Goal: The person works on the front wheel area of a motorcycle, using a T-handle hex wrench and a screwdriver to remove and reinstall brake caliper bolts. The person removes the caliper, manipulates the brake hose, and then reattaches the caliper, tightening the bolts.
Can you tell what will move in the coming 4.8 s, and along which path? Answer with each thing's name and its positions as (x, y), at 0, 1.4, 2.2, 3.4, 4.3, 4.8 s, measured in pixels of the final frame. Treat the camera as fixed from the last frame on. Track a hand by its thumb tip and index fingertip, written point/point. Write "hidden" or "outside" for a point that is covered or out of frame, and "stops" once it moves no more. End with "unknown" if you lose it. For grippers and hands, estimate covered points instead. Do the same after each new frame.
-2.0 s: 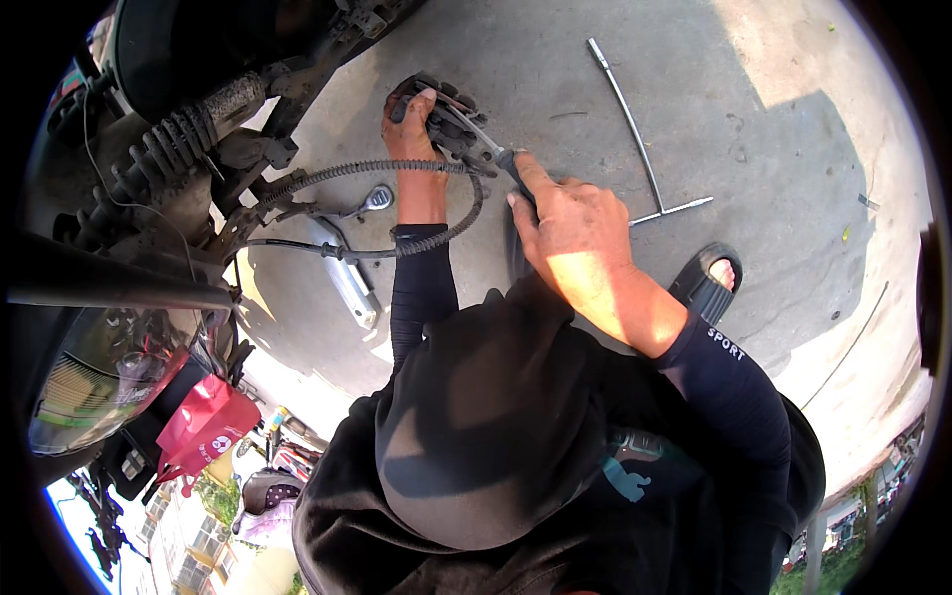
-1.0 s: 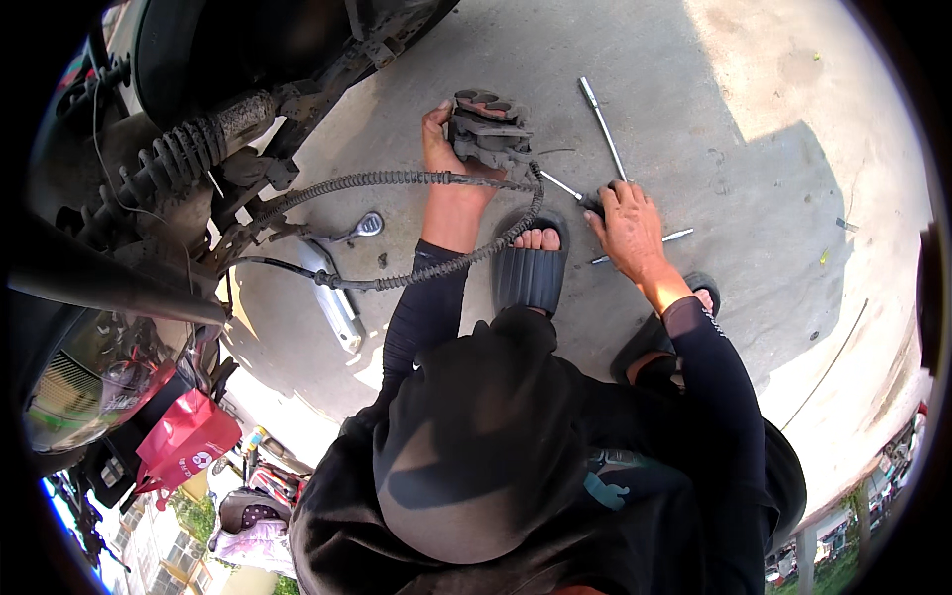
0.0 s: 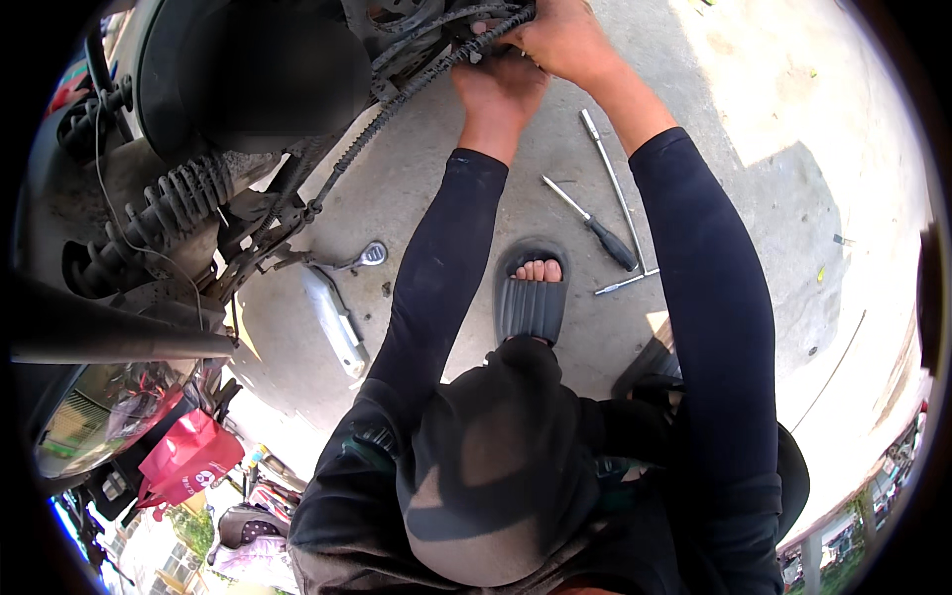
dark metal brake caliper: (483, 27) (475, 26) (436, 20) hidden hidden hidden
left hand: (457, 38)/(491, 17) (430, 51)/(457, 19) (408, 59)/(443, 25) (450, 38)/outside (461, 18)/outside unknown
right hand: (487, 23)/outside (483, 19)/(484, 3) (440, 33)/outside (462, 3)/outside (544, 208)/(553, 188) (415, 257)/(414, 238)

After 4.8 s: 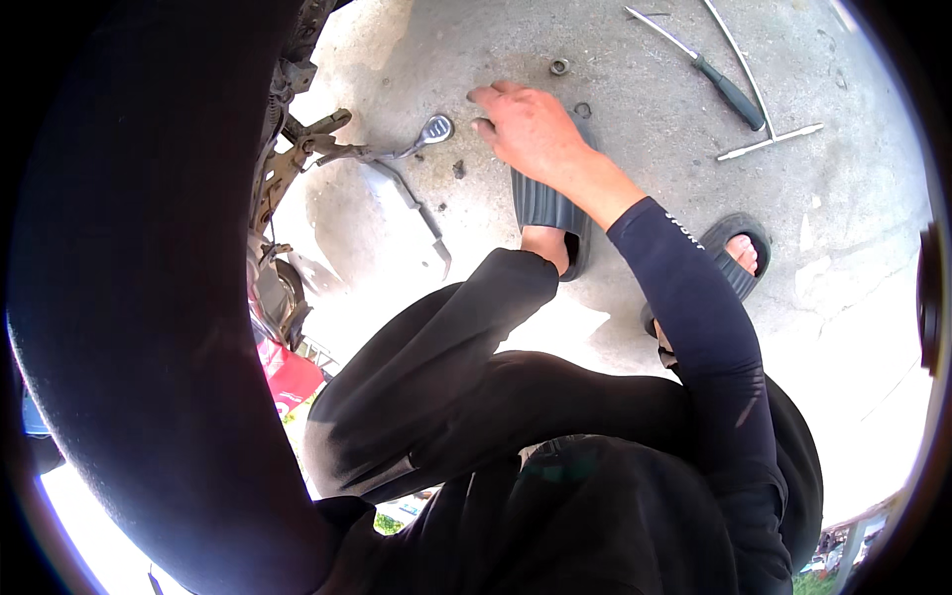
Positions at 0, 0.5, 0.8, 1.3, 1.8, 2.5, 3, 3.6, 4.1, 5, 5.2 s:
short dark caliper bolt: (458, 170) (440, 169) (472, 111) (575, 84) (619, 72) outside outside outside hidden hidden hidden
right hand: (485, 120)/(482, 100) (445, 186)/(444, 173) (490, 125)/(485, 110) (581, 108)/(579, 95) (621, 79)/(621, 74) outside outside outside outside outside outside

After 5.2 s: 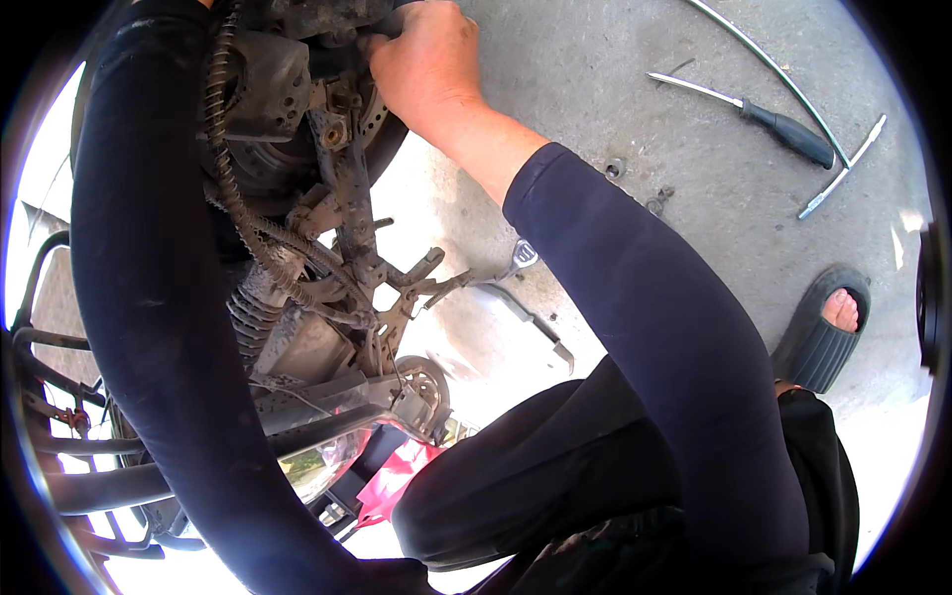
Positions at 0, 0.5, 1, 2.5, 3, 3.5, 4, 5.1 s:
dark metal brake caliper: (324, 15) (321, 14) (322, 17) (322, 14) (326, 8) (344, 3) stops
silver T-handle socket wrench: (778, 70) (778, 70) (778, 70) (778, 70) (749, 45) (765, 27) hidden (818, 357)
short dark caliper bolt: (665, 193) (665, 193) (665, 193) (665, 193) (665, 193) (665, 193) (666, 172) (420, 317)
left hand: outside outside outside outside outside (667, 107)/(649, 73) (665, 188)/(658, 170) (362, 279)/(423, 175)
right hand: (378, 41)/(393, 47) (377, 43)/(392, 47) (370, 51)/(388, 55) (443, 66)/(462, 48) (808, 110)/(816, 102) (831, 77)/(828, 57) unknown

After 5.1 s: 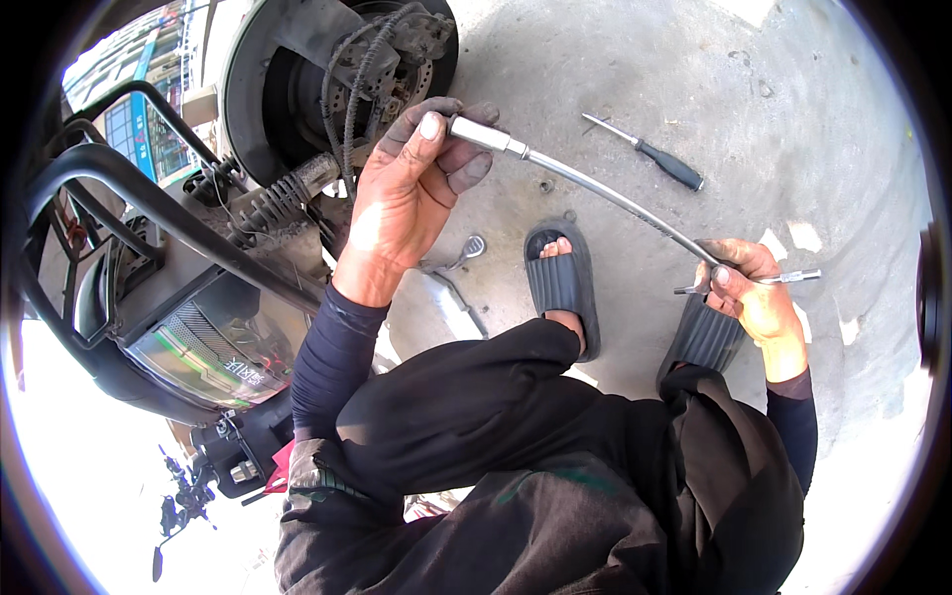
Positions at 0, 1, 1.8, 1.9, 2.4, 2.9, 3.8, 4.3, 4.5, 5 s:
dark metal brake caliper: (419, 36) (413, 36) (411, 36) (401, 37) (400, 40) (402, 39) (408, 35) stops
silver T-handle socket wrench: (607, 193) (610, 185) (554, 120) (535, 119) (510, 121) (495, 113) (502, 103) (501, 103) (496, 88) (498, 95)
short dark caliper bolt: (446, 125) (454, 130) (432, 61) (417, 65) (414, 66) hidden hidden hidden hidden hidden
left hand: (428, 122)/(454, 105) (378, 23)/(352, 9) (339, 17)/(371, 2) (337, 18)/(370, 3) (327, 29)/(361, 13) (329, 27)/(362, 8) (340, 30)/(376, 9) (334, 29)/(370, 7) (334, 32)/(367, 10) (339, 22)/(377, 7)
right hand: (718, 272)/(697, 249) (715, 226)/(687, 215) (637, 171)/(620, 158) (612, 160)/(595, 148) (575, 160)/(559, 148) (554, 151)/(539, 142) (560, 140)/(545, 132) (557, 142)/(547, 125) (552, 136)/(546, 113) (527, 118)/(518, 124)

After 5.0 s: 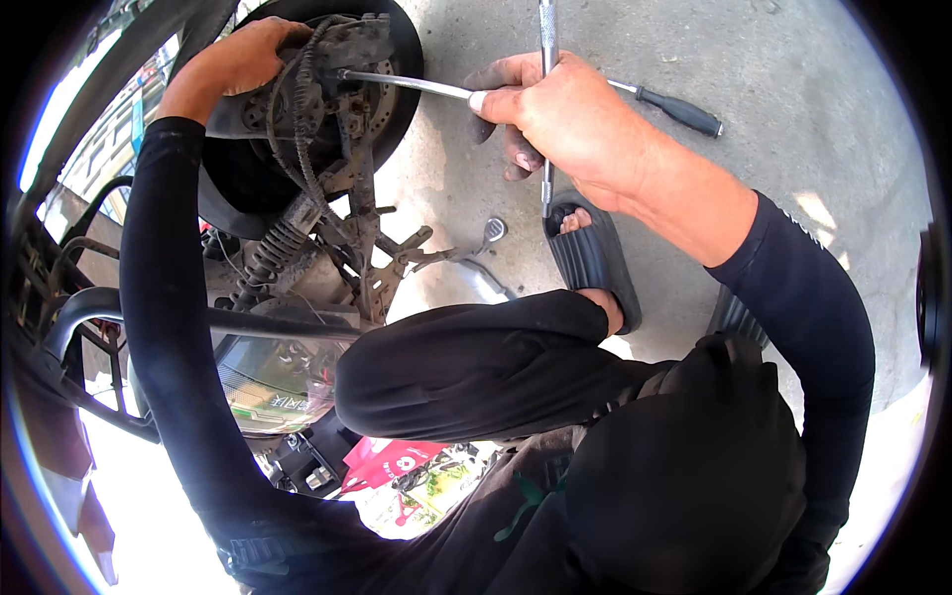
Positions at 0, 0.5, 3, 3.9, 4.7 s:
silver T-handle socket wrench: (446, 91) (446, 84) (491, 65) (454, 75) (463, 80)
left hand: (276, 59)/(310, 28) (357, 69)/outside (478, 46)/(453, 60) (547, 149)/(450, 78) (631, 132)/(614, 161)
right hand: (483, 110)/(477, 117) (483, 93)/(470, 89) (581, 116)/(619, 116) (573, 75)/(568, 67) (535, 99)/(553, 92)

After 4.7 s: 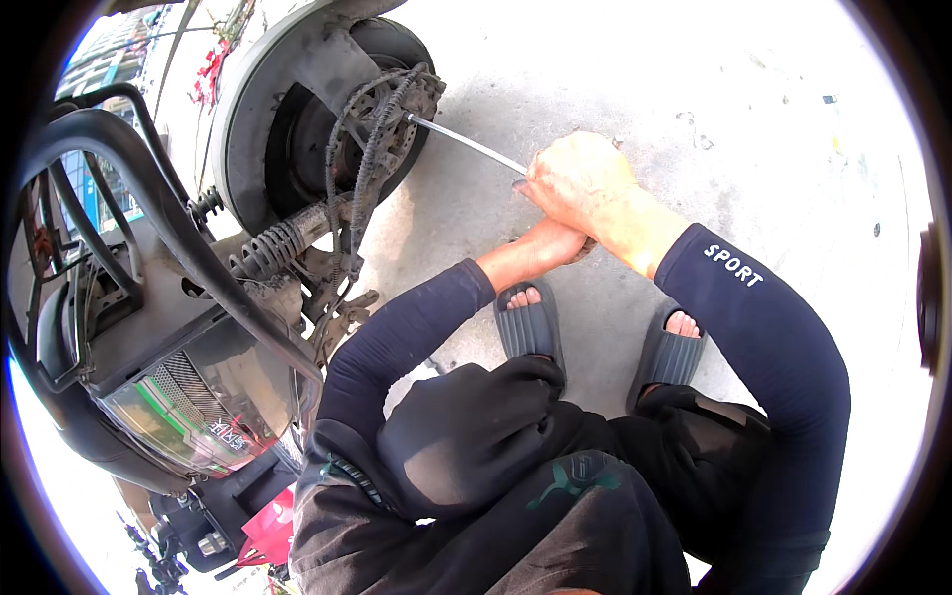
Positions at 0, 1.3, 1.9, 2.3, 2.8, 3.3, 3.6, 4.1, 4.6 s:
silver T-handle socket wrench: (498, 158) (491, 157) (567, 188) (531, 165) (518, 161) (517, 159) (518, 157) (524, 169) (519, 173)
left hand: (603, 223)/(588, 242) (596, 215)/(585, 237) (488, 152)/(505, 162) (466, 128)/(473, 132) (448, 125)/(456, 125) (594, 278)/(594, 247) (521, 187)/(543, 181) (499, 150)/(520, 166) (500, 146)/(517, 161)
right hand: (553, 186)/(564, 184) (549, 179)/(552, 177) (652, 183)/(625, 218) (603, 208)/(599, 210) (584, 206)/(588, 197) (589, 176)/(578, 195) (591, 173)/(574, 207) (584, 199)/(585, 207) (588, 208)/(606, 200)

